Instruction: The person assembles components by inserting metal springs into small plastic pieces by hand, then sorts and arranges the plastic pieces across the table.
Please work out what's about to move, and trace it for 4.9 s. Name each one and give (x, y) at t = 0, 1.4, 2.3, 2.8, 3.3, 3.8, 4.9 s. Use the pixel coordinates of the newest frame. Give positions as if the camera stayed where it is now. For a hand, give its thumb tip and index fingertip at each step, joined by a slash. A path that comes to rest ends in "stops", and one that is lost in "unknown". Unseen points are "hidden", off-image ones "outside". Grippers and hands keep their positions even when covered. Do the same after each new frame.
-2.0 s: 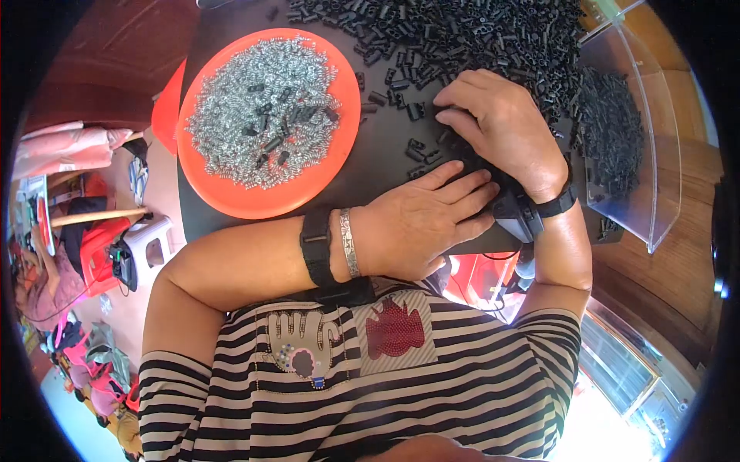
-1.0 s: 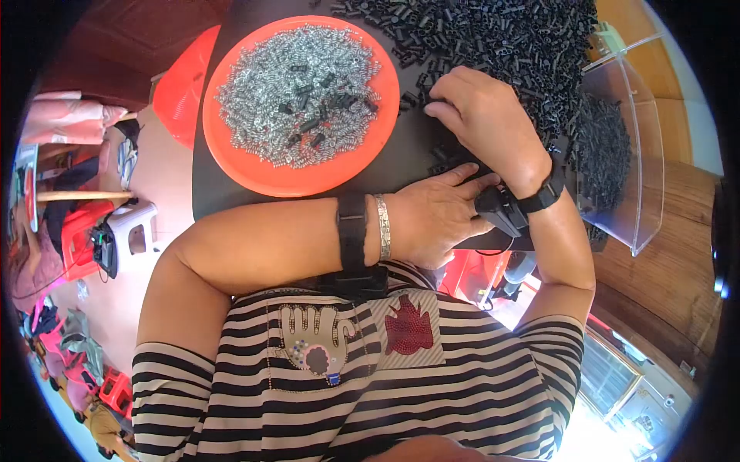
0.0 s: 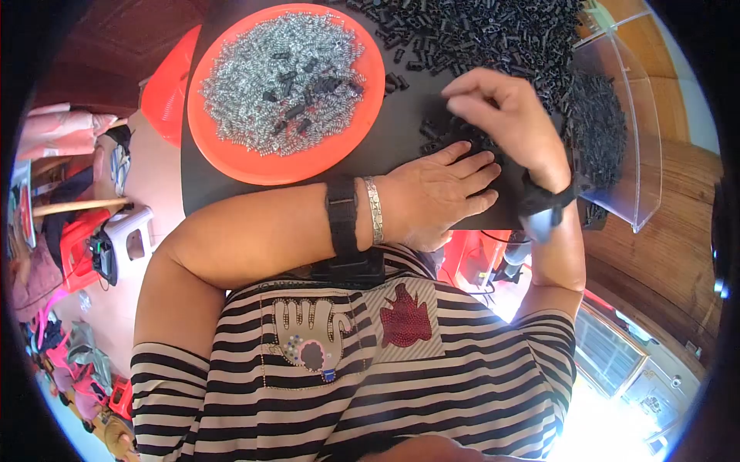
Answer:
bunch of small black plastic pieces: hidden hidden hidden hidden (545, 101) (522, 131) (526, 136)
right hand: (458, 101)/(452, 95) (453, 111)/(459, 105) (435, 127)/(443, 117) (436, 134)/(454, 129) (561, 76)/(538, 75) (495, 123)/(498, 119) (496, 128)/(498, 123)

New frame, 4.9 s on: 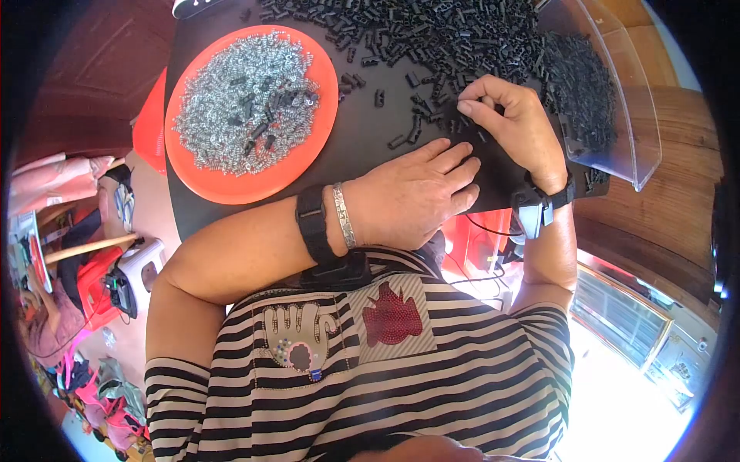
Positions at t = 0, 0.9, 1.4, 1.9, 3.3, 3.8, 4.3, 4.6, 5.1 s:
bunch of small black plastic pieces: (498, 109) (479, 105) hidden hidden hidden hidden hidden hidden hidden
small black plastic piece: hidden hidden hidden hidden hidden hidden (486, 142) (486, 133) (512, 119)
left hand: (439, 216)/(473, 187) (439, 218)/(472, 192) (437, 223)/(456, 201) (440, 221)/(471, 190) (447, 213)/(471, 187) (446, 211)/(468, 187) (445, 200)/(461, 172) (455, 219)/(475, 194) (431, 257)/(453, 240)
right hand: (465, 106)/(467, 100) (455, 108)/(458, 101) (293, 61)/(267, 33) (533, 80)/(529, 67) (494, 126)/(491, 118) (480, 123)/(483, 113) (509, 125)/(506, 115) (491, 141)/(492, 131) (515, 114)/(501, 105)

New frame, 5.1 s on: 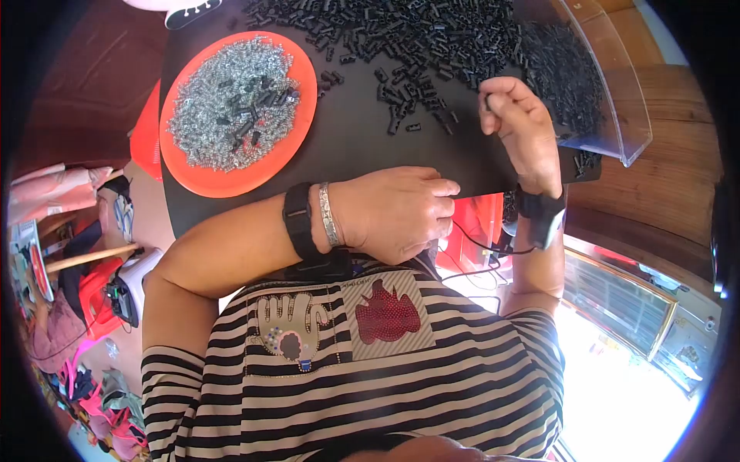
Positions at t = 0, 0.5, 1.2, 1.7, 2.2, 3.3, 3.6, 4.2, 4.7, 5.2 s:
bunch of small black plastic pieces: hidden hidden hidden (496, 88) hidden hidden hidden (468, 32) (474, 27) (481, 22)
left hand: (418, 244)/(439, 227) (422, 244)/(440, 226) (424, 240)/(439, 223) (427, 238)/(440, 222) (437, 194)/(448, 176) (432, 202)/(442, 186) (431, 194)/(441, 174) (426, 199)/(432, 182) (428, 198)/(433, 182) (431, 192)/(438, 176)
right hand: (490, 97)/(477, 90) (444, 88)/(442, 86) (432, 103)/(432, 96) (496, 62)/(479, 70) (460, 87)/(455, 76) (449, 13)/(447, 10) (410, 29)/(410, 21) (440, 30)/(441, 23) (439, 22)/(440, 25) outside/(465, 1)

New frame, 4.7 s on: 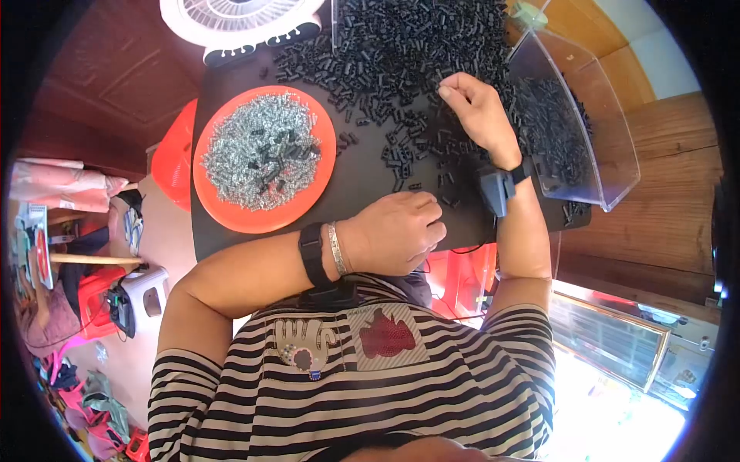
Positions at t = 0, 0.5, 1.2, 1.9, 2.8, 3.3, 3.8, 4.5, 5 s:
right hand: (441, 90)/(442, 92) (488, 69)/(463, 73) (440, 98)/(443, 92) (454, 73)/(446, 78) (433, 82)/(429, 76) (426, 117)/(426, 109) (425, 89)/(428, 79) (417, 86)/(422, 78) (429, 92)/(429, 89)

